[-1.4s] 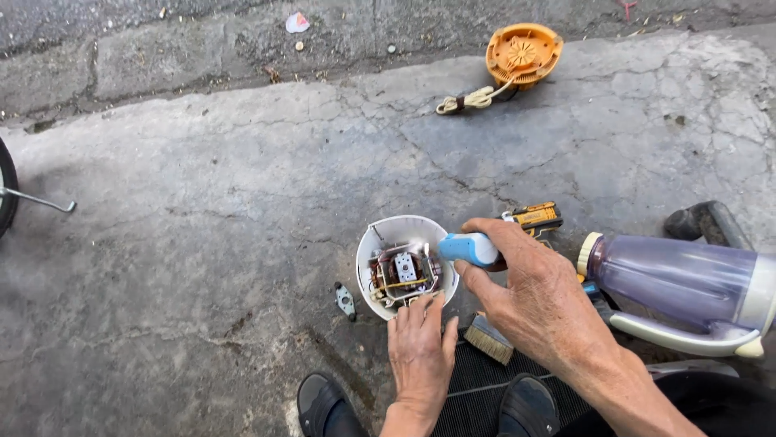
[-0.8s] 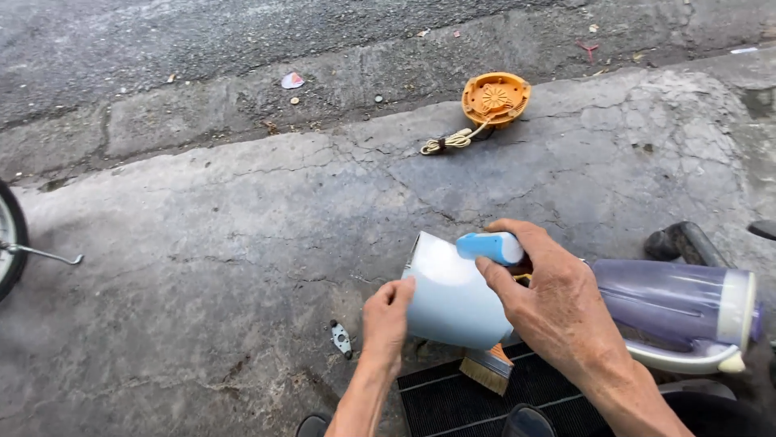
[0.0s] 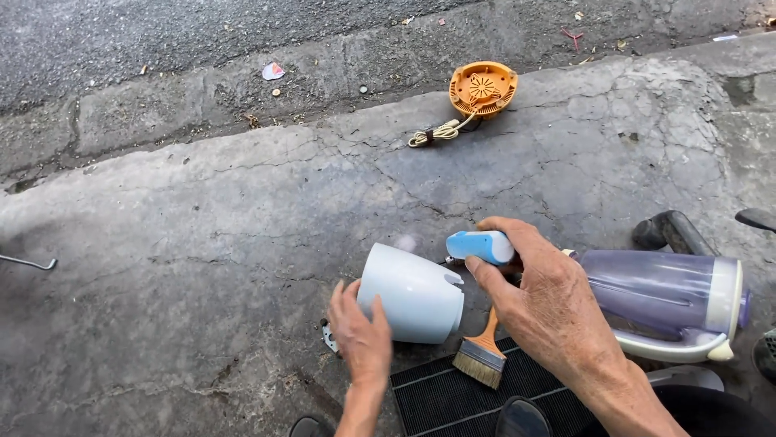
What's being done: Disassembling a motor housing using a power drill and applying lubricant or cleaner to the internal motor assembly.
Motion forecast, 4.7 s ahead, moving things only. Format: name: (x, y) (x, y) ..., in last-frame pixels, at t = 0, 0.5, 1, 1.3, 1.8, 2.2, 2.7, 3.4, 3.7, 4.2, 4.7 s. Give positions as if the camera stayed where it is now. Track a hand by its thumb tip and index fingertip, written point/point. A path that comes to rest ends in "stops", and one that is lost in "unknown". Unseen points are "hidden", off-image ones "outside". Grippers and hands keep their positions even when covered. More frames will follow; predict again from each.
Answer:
white blender motor housing: (410, 295) (394, 296) (334, 293) (320, 301) (346, 307) (376, 316) (372, 315) (365, 308) (363, 308) (353, 319) (357, 321)
blue and white flashlight: (480, 246) (484, 243) (467, 251) (436, 262) (410, 276) (406, 298) (401, 298) (426, 290) (421, 286) (412, 275) (401, 277)
left hand: (381, 299)/(366, 286) (446, 312)/(437, 289) (304, 279)/(293, 259) (289, 297)/(291, 291) (312, 302)/(309, 310) (359, 305)/(349, 288) (340, 311)/(340, 291) (369, 286)/(371, 269) (375, 287)/(382, 268) (383, 279)/(385, 261) (389, 278)/(395, 259)
right hand: (477, 273)/(484, 228) (478, 270)/(487, 227) (466, 277)/(471, 232) (439, 290)/(441, 244) (411, 304)/(411, 258) (407, 323)/(406, 281) (403, 324)/(401, 279) (427, 317)/(428, 274) (421, 313)/(425, 270) (413, 300)/(418, 261) (405, 299)/(408, 260)

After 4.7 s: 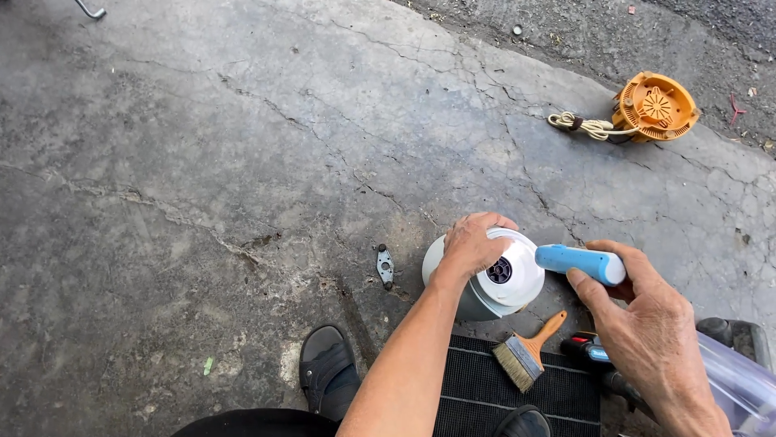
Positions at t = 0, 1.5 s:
white blender motor housing: (484, 274) (515, 268)
blue and white flashlight: (580, 263) (585, 286)
left hand: (500, 246)/(512, 232) (464, 262)/(462, 249)
right hand: (578, 286)/(594, 251) (575, 313)/(596, 272)

